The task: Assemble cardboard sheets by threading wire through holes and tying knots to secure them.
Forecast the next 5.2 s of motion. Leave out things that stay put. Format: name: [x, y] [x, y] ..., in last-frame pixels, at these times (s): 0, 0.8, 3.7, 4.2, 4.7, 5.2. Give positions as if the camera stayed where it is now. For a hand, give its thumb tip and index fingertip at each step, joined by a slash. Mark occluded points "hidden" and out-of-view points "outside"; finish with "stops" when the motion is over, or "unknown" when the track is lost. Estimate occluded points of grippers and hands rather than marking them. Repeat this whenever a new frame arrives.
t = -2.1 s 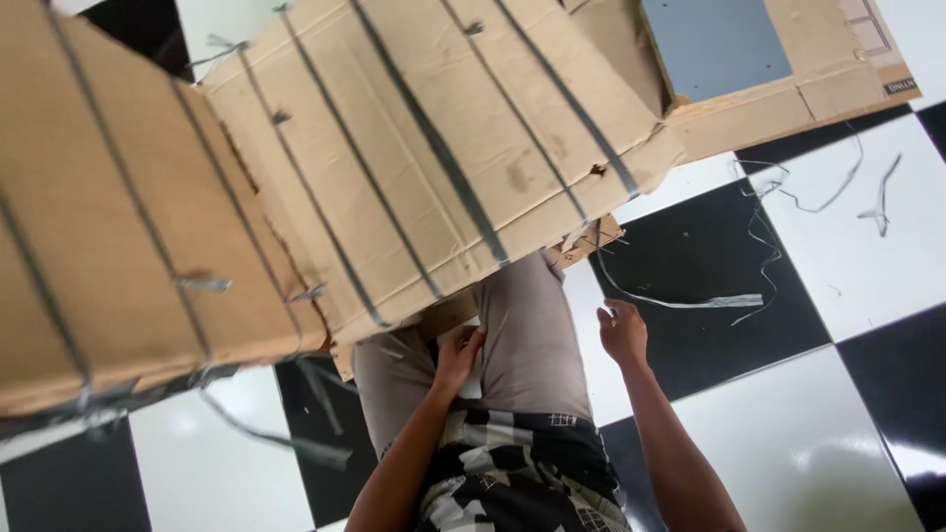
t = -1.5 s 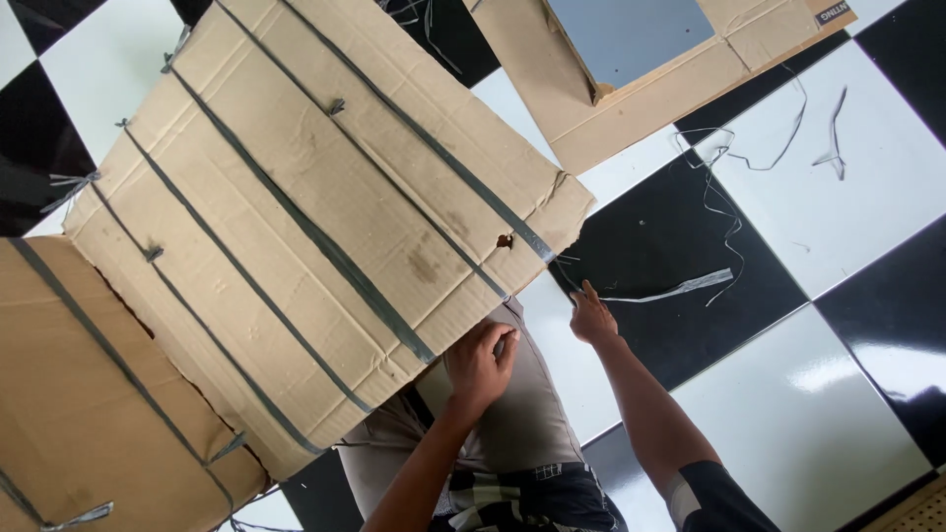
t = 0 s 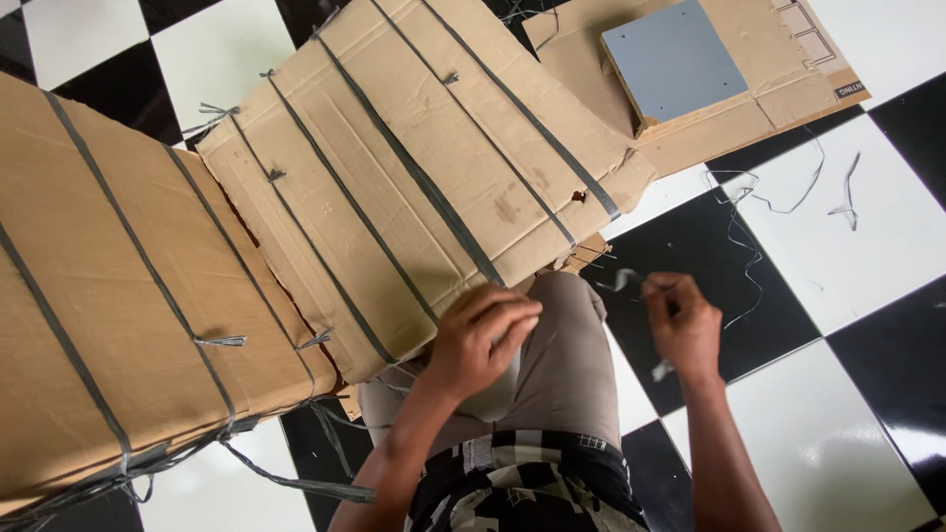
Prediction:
short gray plastic tie strip: [647, 296] [611, 143] [608, 153] stops
long gray plastic tie strip: hidden hidden [433, 12] outside outside outside
left hand: [530, 316]/[539, 306] outside unknown
right hand: [649, 290]/[653, 297] [603, 99]/[602, 90] [460, 73]/[463, 64] outside outside [534, 55]/[536, 40]

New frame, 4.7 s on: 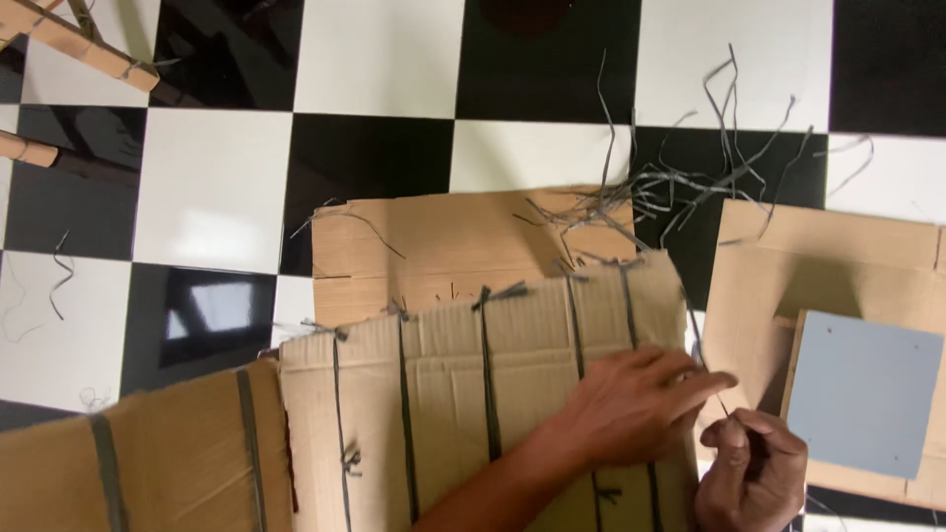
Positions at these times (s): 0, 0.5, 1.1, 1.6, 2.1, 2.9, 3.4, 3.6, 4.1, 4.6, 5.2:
long gray plastic tie strip: [645, 248] [719, 414] outside outside outside outside outside outside outside outside outside
left hand: [705, 403]/[729, 377] [722, 451]/[727, 447] outside outside outside outside outside outside outside outside [434, 523]/[446, 531]
right hand: [738, 430]/[745, 422] outside outside outside outside outside outside outside outside outside [626, 518]/[626, 514]

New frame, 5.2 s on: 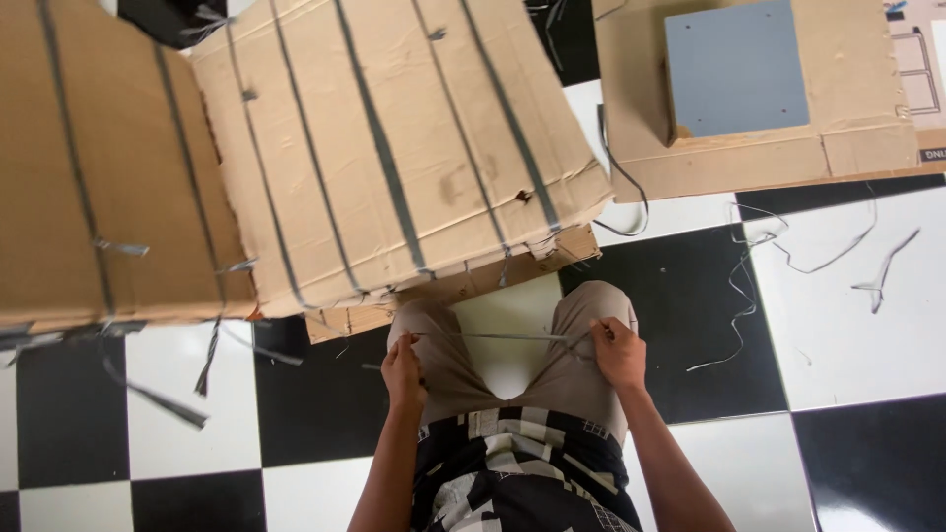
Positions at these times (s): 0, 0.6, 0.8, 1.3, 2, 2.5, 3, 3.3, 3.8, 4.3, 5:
long gray plastic tie strip: [540, 337] [528, 325] [516, 328] [481, 321] [414, 399] [257, 461] hidden hidden hidden hidden hidden
left hand: [406, 332]/[418, 341] [378, 323]/[388, 327] [361, 335]/[372, 344] [445, 402]/[443, 398] [346, 455]/[350, 457] outside outside unknown
right hand: [592, 322]/[596, 327] [595, 316]/[598, 325] [600, 314]/[603, 326] [441, 385]/[433, 355] [438, 386]/[444, 387] [297, 434]/[311, 443] unknown

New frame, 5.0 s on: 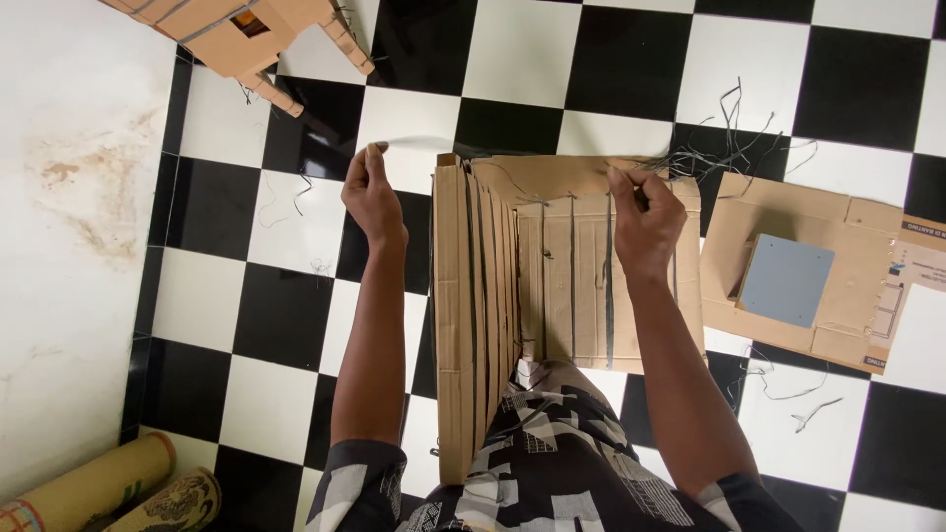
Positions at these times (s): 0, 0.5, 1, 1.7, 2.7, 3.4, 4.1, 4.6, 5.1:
long gray plastic tie strip: [503, 154] [485, 171] [481, 176] [554, 224] [532, 411] [520, 423] [520, 424] [522, 422] [516, 425]
left hand: [370, 150]/[383, 142] [380, 177]/[388, 174] [403, 246]/[413, 243] [473, 330]/[480, 334] [498, 413]/[496, 404] [517, 424]/[514, 419] [525, 433]/[521, 428] [529, 428]/[523, 419] [515, 434]/[518, 422]
right hand: [615, 169]/[614, 180] [574, 171]/[577, 183] [555, 248]/[553, 253] [593, 341]/[581, 345] [559, 435]/[546, 437] [523, 433]/[523, 421] [514, 442]/[519, 454] [522, 429]/[530, 423] [509, 434]/[513, 426]

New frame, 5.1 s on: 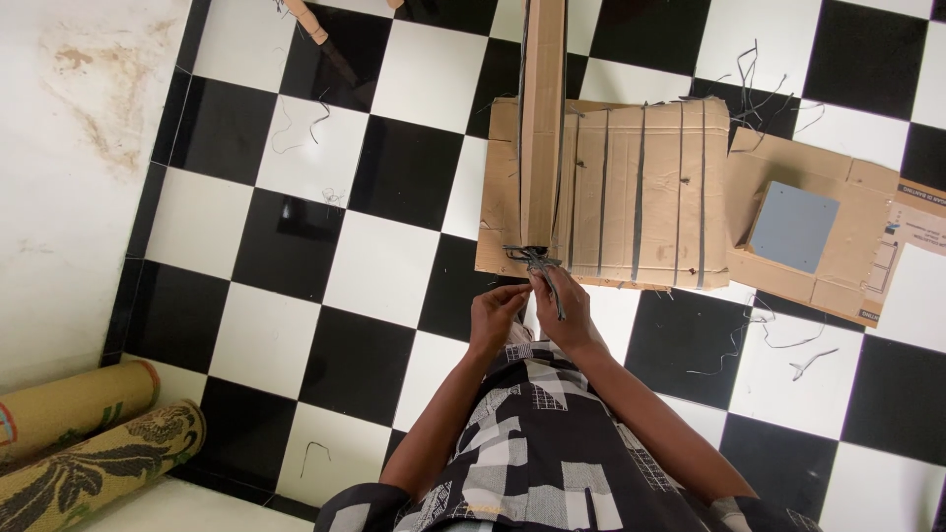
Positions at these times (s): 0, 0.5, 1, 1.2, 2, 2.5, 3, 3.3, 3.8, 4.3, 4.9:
long gray plastic tie strip: [532, 281] [533, 279] [526, 276] [527, 274] [537, 276] [533, 275] [528, 272] [528, 266] [531, 263] [533, 261] [539, 276]
left hand: [529, 297]/[531, 289] [529, 296]/[529, 286] [522, 283]/[521, 285] [518, 275]/[520, 276] [532, 288]/[536, 271] [530, 295]/[529, 281] [516, 280]/[514, 275] [509, 266]/[508, 265] [503, 256]/[504, 254] [512, 243]/[511, 243] [534, 284]/[531, 283]
right hand: [530, 275]/[532, 274] [536, 286]/[532, 278] [532, 289]/[529, 282] [532, 284]/[530, 285] [535, 281]/[536, 290] [538, 281]/[536, 285] [538, 280]/[538, 277] [550, 280]/[549, 273] [554, 289]/[552, 269] [552, 296]/[546, 265] [548, 291]/[540, 292]

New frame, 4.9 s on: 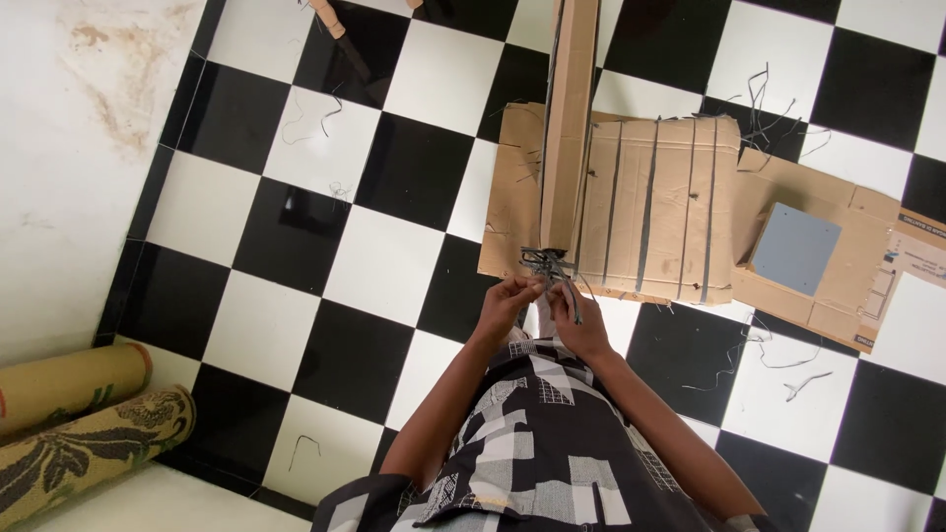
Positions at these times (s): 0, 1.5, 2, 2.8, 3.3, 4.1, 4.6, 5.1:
left hand: [544, 288]/[540, 286] [538, 301]/[538, 294] [519, 265]/[535, 272] [546, 270]/[548, 269] [545, 265]/[550, 271] [543, 266]/[545, 274] [542, 274]/[542, 269] [538, 277]/[539, 270]
right hand: [557, 296]/[549, 297] [552, 279]/[545, 274] [550, 278]/[549, 271] [551, 275]/[549, 273] [550, 269]/[560, 271] [551, 274]/[547, 268] stops

